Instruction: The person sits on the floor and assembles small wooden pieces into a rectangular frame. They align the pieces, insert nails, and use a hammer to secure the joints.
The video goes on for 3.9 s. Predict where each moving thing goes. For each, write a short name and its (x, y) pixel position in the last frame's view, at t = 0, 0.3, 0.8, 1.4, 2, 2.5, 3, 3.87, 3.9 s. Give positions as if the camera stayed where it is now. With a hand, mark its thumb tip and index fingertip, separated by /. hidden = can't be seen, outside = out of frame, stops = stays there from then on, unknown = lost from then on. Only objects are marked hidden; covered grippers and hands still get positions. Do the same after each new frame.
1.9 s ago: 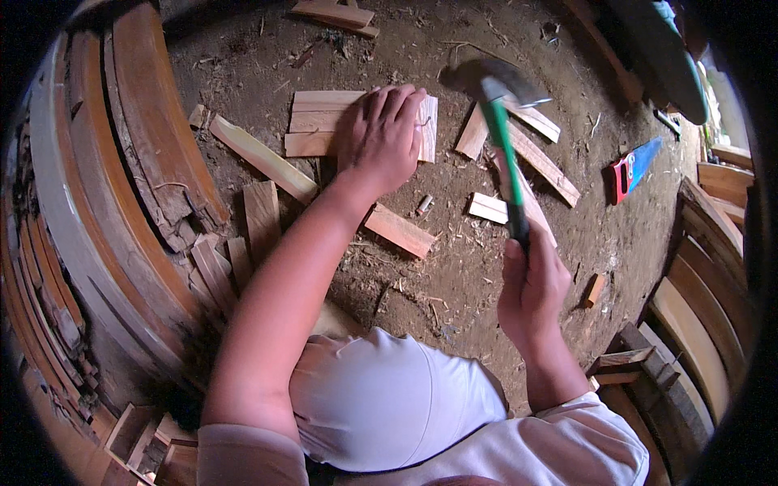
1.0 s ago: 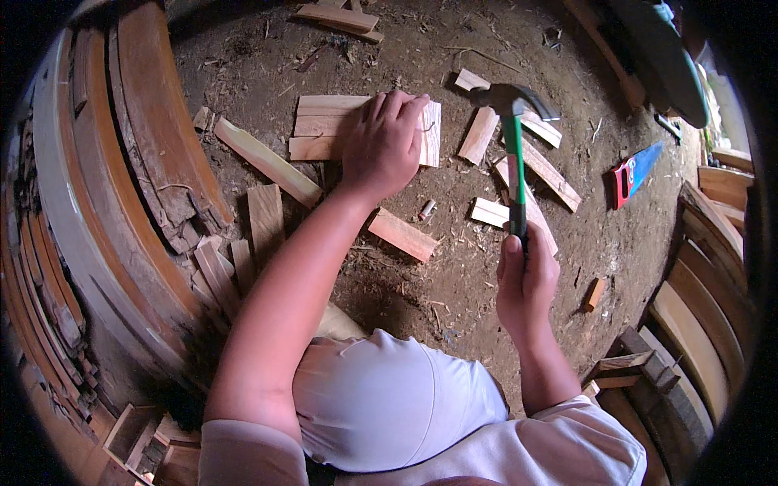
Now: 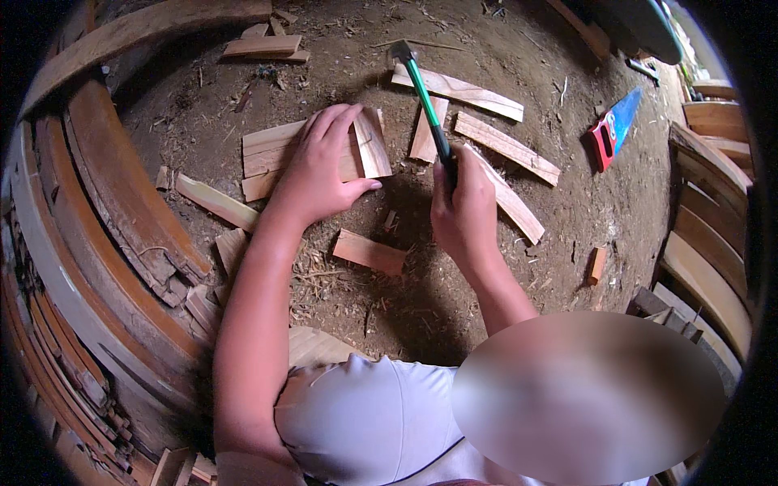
left hand: (373, 182)/(359, 104) (368, 180)/(360, 104) (347, 168)/(359, 105) (352, 172)/(362, 107) (353, 173)/(363, 107) (361, 182)/(363, 105) (349, 170)/(363, 105) (359, 170)/(367, 105) (359, 169)/(366, 104)
right hand: (436, 169)/(448, 147) (451, 159)/(463, 126) (375, 183)/(373, 161) (399, 147)/(399, 101) (397, 148)/(407, 100) (440, 163)/(449, 127) (389, 195)/(381, 169) (396, 199)/(386, 174) (397, 199)/(386, 173)

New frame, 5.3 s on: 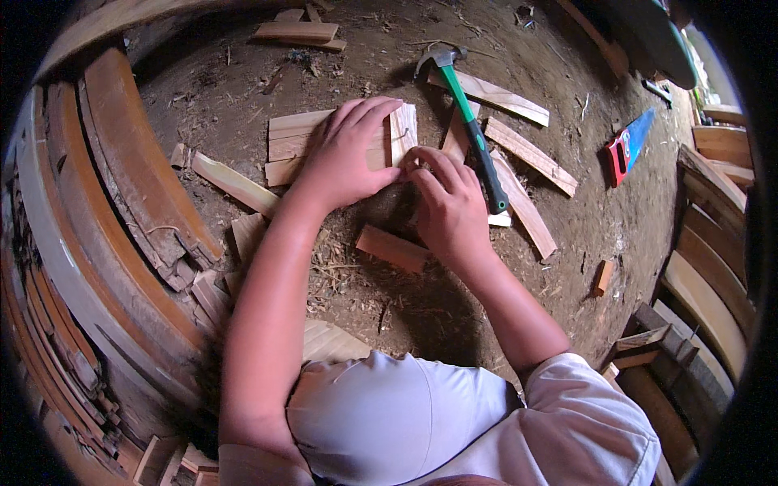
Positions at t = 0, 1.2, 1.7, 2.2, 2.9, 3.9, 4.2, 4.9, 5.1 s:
green-handled claw hammer: (470, 123) (498, 168) (467, 177) (505, 164) (522, 165) (505, 153) (469, 169) (460, 176) (565, 170)
left hand: (393, 168)/(401, 100) (405, 170)/(402, 99) (405, 171)/(400, 101) (404, 169)/(401, 102) stops
right hand: (432, 193)/(418, 166) (510, 234)/(513, 202) (492, 231)/(492, 191) (511, 243)/(521, 197) (510, 249)/(523, 207) (509, 236)/(518, 194) (497, 236)/(498, 196) (488, 236)/(492, 196) (507, 237)/(519, 196)

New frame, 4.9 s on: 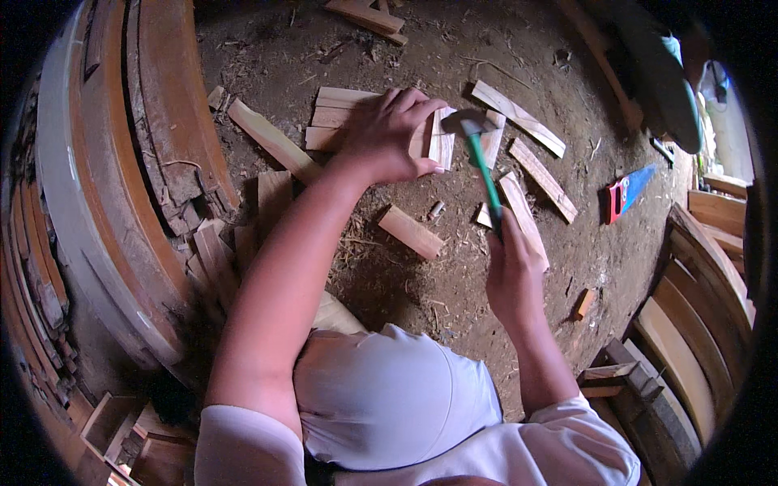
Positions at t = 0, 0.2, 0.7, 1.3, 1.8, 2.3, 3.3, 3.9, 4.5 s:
green-handled claw hammer: (486, 180) (577, 192) (482, 181) (541, 190) (483, 181) (503, 280) hidden hidden hidden
left hand: (433, 165)/(444, 105) (435, 163)/(447, 101) (433, 161)/(447, 101) (438, 164)/(449, 102) (433, 164)/(445, 104) (436, 168)/(443, 93) (160, 361)/(164, 362) (171, 340)/(178, 340) (171, 353)/(170, 348)
right hand: (498, 240)/(509, 204) (517, 241)/(536, 207) (500, 232)/(508, 201) (513, 230)/(529, 197) (494, 230)/(500, 197) (498, 308)/(509, 288) (150, 299)/(144, 268) (163, 305)/(166, 282) (162, 317)/(162, 299)

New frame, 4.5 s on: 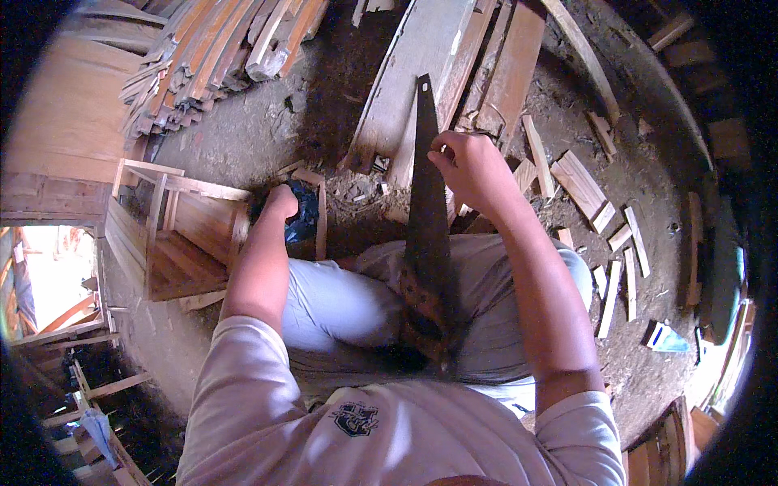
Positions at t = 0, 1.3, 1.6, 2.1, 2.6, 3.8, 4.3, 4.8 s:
bunch of metal nails: hidden (272, 201) (284, 141) (629, 221) (563, 244) (578, 251) stops
left hand: (284, 203)/(283, 201) (268, 195)/(269, 194) (275, 138)/(282, 131) (618, 220)/(613, 216) (565, 239)/(562, 240) (610, 197)/(611, 194) (585, 208)/(607, 209) (567, 212)/(598, 194)
right hand: (431, 156)/(435, 150) (427, 167)/(432, 159) (427, 180)/(431, 177) (586, 318)/(591, 311) (571, 343)/(574, 339) (623, 225)/(626, 217) (596, 229)/(600, 224) (593, 228)/(598, 223)

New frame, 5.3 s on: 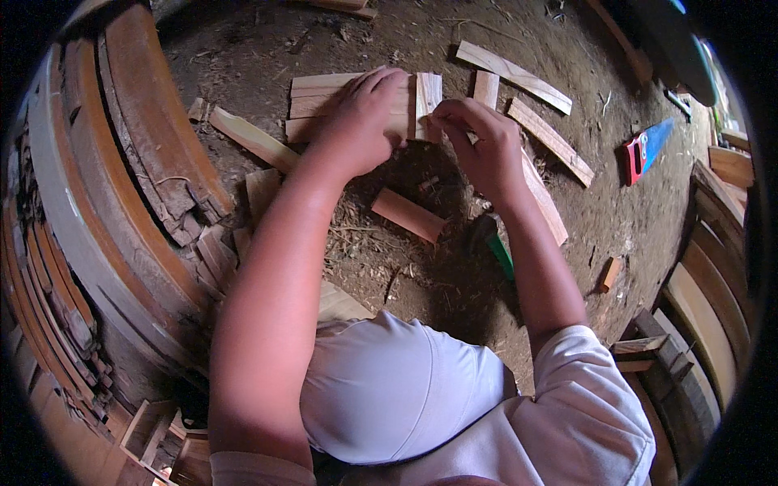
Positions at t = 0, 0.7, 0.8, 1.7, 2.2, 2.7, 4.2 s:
green-handled claw hammer: (503, 260) (503, 260) (503, 260) (503, 260) (503, 260) (503, 260) (514, 183)
left hand: (376, 126)/(403, 71) (379, 128)/(395, 68) (384, 130)/(395, 70) (385, 127)/(399, 72) (398, 131)/(402, 71) (415, 125)/(431, 86) (435, 124)/(428, 118)
right hand: (440, 126)/(439, 113) (447, 118)/(448, 106) (441, 123)/(443, 111) (449, 123)/(443, 113) (449, 124)/(442, 115) (449, 127)/(444, 117) (531, 239)/(533, 207)

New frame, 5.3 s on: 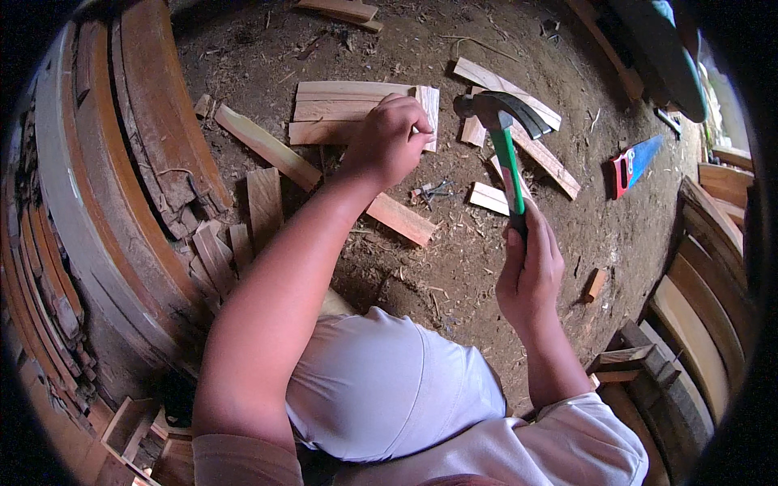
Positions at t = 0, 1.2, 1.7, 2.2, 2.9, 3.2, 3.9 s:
green-handled claw hammer: (511, 173) (499, 181) (498, 184) (488, 179) (484, 180) (507, 176) (505, 171)
left hand: (426, 133)/(421, 129) (415, 154)/(409, 84) (409, 155)/(407, 86) stops

